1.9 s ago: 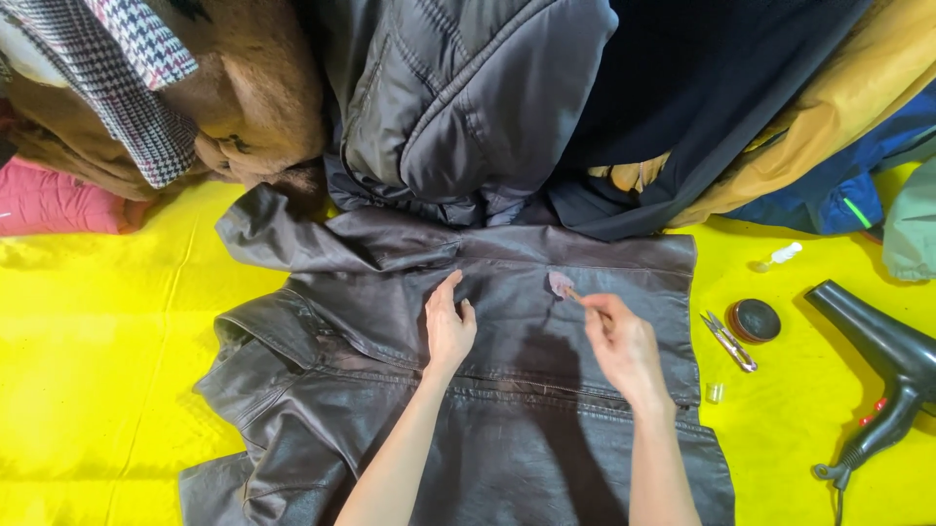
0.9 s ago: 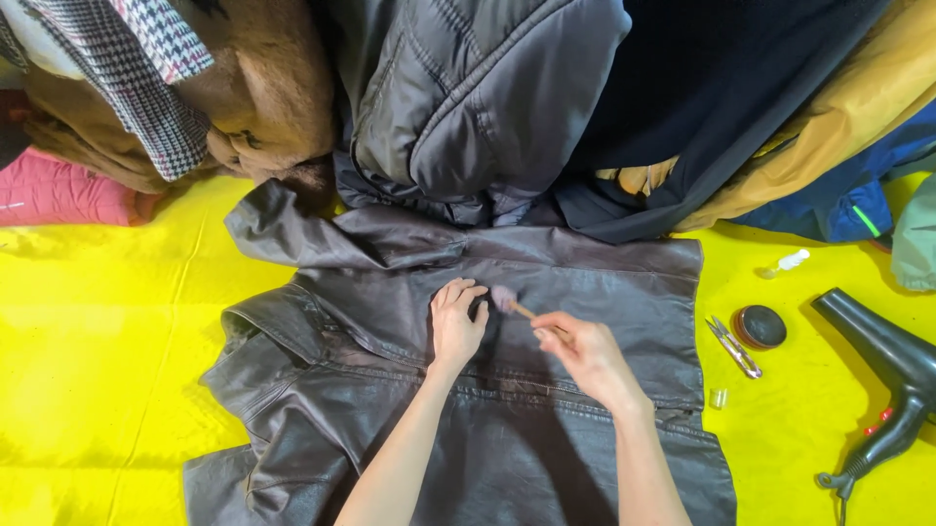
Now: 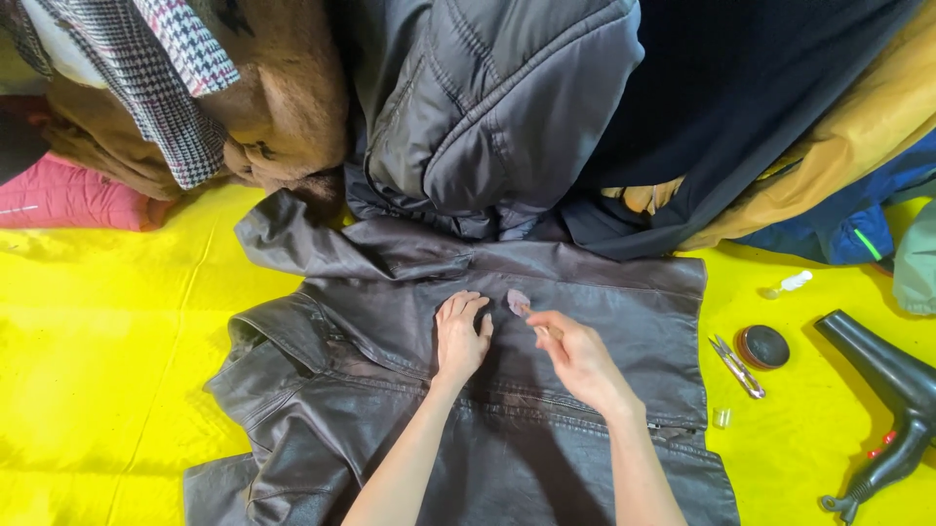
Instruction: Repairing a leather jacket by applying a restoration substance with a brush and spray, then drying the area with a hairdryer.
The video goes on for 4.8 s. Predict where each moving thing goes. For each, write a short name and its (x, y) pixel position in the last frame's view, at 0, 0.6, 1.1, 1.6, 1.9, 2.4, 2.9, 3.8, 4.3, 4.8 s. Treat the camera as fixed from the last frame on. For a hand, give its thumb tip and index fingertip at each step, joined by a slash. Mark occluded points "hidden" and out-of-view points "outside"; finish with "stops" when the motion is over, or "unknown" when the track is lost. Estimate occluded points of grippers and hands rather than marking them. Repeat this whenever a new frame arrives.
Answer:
wooden-handled sponge brush: (534, 321) (572, 312) (581, 318) (549, 332) (592, 333) (584, 327) (573, 333) (574, 308) (538, 311) (505, 319)
right hand: (545, 338)/(528, 325) (575, 330)/(558, 316) (584, 345)/(567, 330) (565, 346)/(552, 338) (595, 337)/(584, 334) (590, 341)/(577, 332) (575, 341)/(565, 343) (573, 338)/(562, 313) (535, 347)/(530, 326) (515, 355)/(507, 332)

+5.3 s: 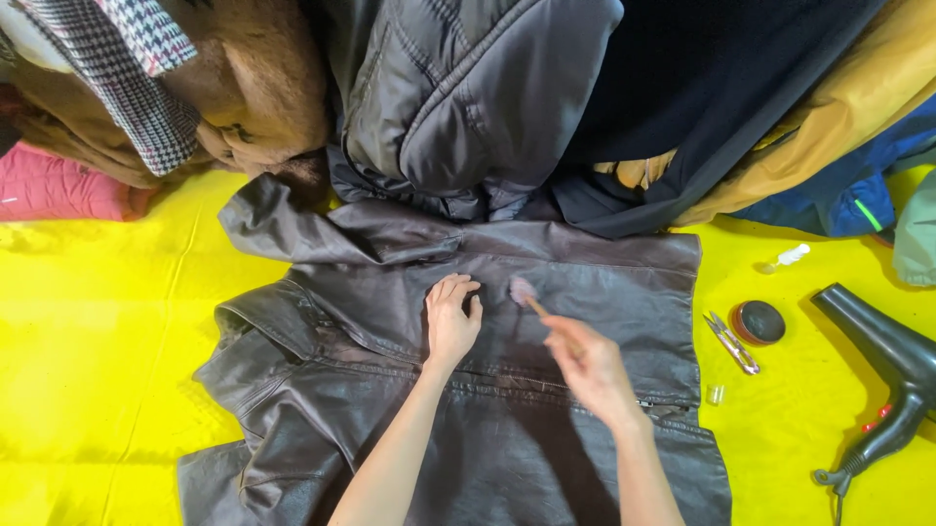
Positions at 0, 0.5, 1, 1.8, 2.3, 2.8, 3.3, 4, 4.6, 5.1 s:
wooden-handled sponge brush: (543, 313) (572, 322) (590, 321) (786, 314) (808, 360) (785, 367) (781, 376) stops
small spray bottle with white nozzle: (785, 259) (785, 259) (785, 259) (785, 259) (785, 259) (785, 259) (785, 259) (628, 273) (550, 308) (546, 296)
right hand: (556, 342)/(546, 318) (582, 350)/(570, 332) (600, 346)/(588, 329) (768, 373)/(751, 345) (804, 401)/(812, 385) (798, 400)/(797, 382) (777, 257)/(839, 228) (627, 280)/(639, 243) (541, 313)/(551, 282) (529, 304)/(540, 277)

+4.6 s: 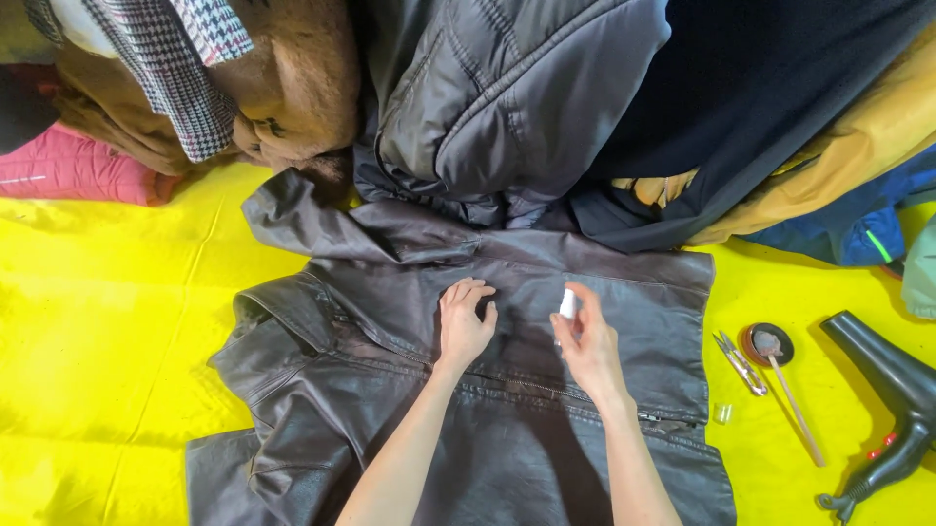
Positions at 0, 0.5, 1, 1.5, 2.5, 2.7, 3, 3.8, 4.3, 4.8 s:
small spray bottle with white nozzle: (566, 316) (561, 304) (552, 301) (551, 319) (584, 357) (592, 339) (593, 311) (536, 302) (542, 297) (552, 314)
right hand: (556, 320)/(568, 290) (544, 310)/(556, 285) (536, 305)/(549, 282) (536, 327)/(545, 303) (577, 366)/(569, 340) (582, 352)/(579, 324) (579, 324)/(584, 293) (524, 311)/(535, 283) (528, 306)/(540, 278) (536, 327)/(542, 297)

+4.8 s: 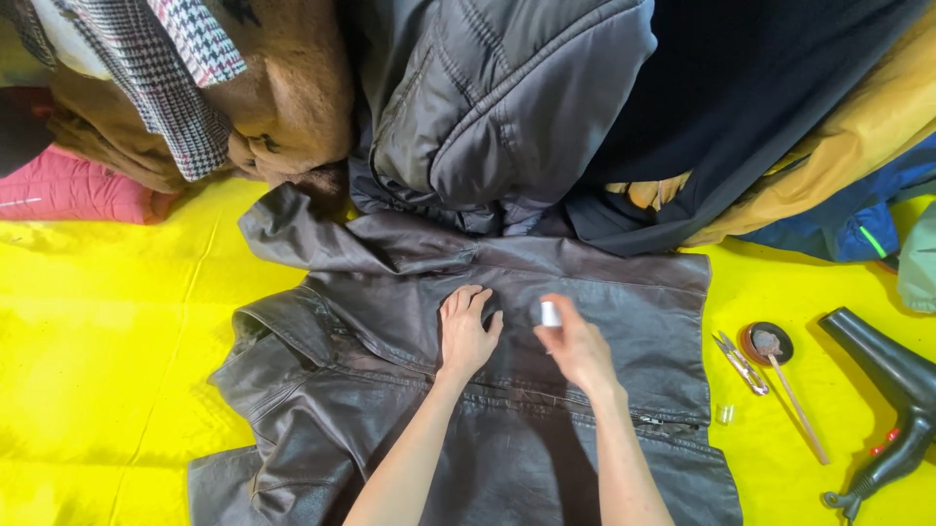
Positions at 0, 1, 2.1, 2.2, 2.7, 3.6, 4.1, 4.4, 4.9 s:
small spray bottle with white nozzle: (551, 320) (543, 339) (603, 343) (595, 348) (562, 342) (559, 310) (528, 299) (557, 309) (568, 325)
right hand: (536, 334)/(541, 304) (531, 351)/(531, 320) (588, 356)/(589, 328) (585, 361)/(583, 333) (552, 355)/(552, 323) (543, 317)/(554, 288) (515, 308)/(525, 276) (536, 319)/(547, 288) (551, 338)/(556, 307)

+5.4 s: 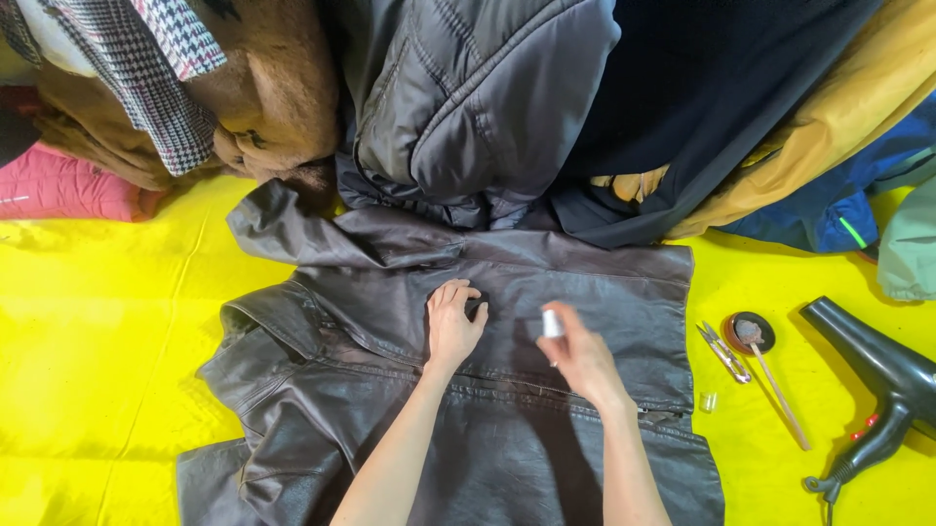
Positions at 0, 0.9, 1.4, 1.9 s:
small spray bottle with white nozzle: (553, 330) (570, 349) (575, 321) (558, 308)
left hand: (485, 307)/(477, 300) (500, 322)/(482, 300) (501, 321)/(482, 300) (497, 314)/(483, 297)
right hand: (542, 345)/(544, 315) (564, 360)/(561, 331) (561, 331)/(567, 303) (542, 318)/(546, 292)

